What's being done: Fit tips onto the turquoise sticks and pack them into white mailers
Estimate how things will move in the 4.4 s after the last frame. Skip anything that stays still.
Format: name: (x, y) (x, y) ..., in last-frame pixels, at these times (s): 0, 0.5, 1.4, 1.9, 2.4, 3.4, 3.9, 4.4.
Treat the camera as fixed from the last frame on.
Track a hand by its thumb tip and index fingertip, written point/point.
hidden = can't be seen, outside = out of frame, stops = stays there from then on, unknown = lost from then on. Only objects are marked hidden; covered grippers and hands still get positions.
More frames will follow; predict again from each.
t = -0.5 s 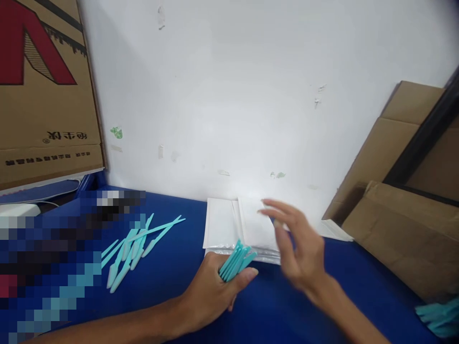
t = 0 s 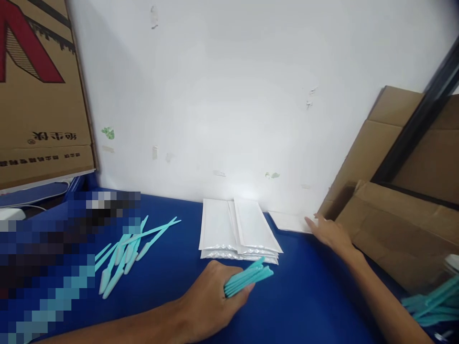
bundle of turquoise sticks: (242, 280) (244, 287) (245, 289) (244, 287) (234, 265) (202, 229) (208, 230) (211, 239)
white bubble mailer: (296, 222) (299, 221) (301, 223) (304, 212) (318, 200) (211, 304) (216, 305) (217, 308)
left hand: (252, 282)/(233, 302) (249, 292)/(234, 308) (248, 294)/(234, 309) (252, 291)/(234, 309) (250, 265)/(230, 286) (215, 205)/(216, 237) (227, 217)/(244, 240) (230, 223)/(245, 235)
right hand: (308, 220)/(313, 217) (320, 228)/(326, 227) (325, 228)/(330, 224) (334, 215)/(336, 221) (345, 197)/(342, 202) (215, 306)/(221, 295) (219, 298)/(224, 290) (219, 303)/(224, 292)

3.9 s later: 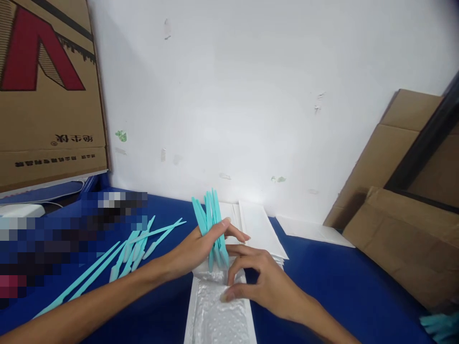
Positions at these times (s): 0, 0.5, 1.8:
bundle of turquoise sticks: (213, 232) (216, 241) (217, 242)

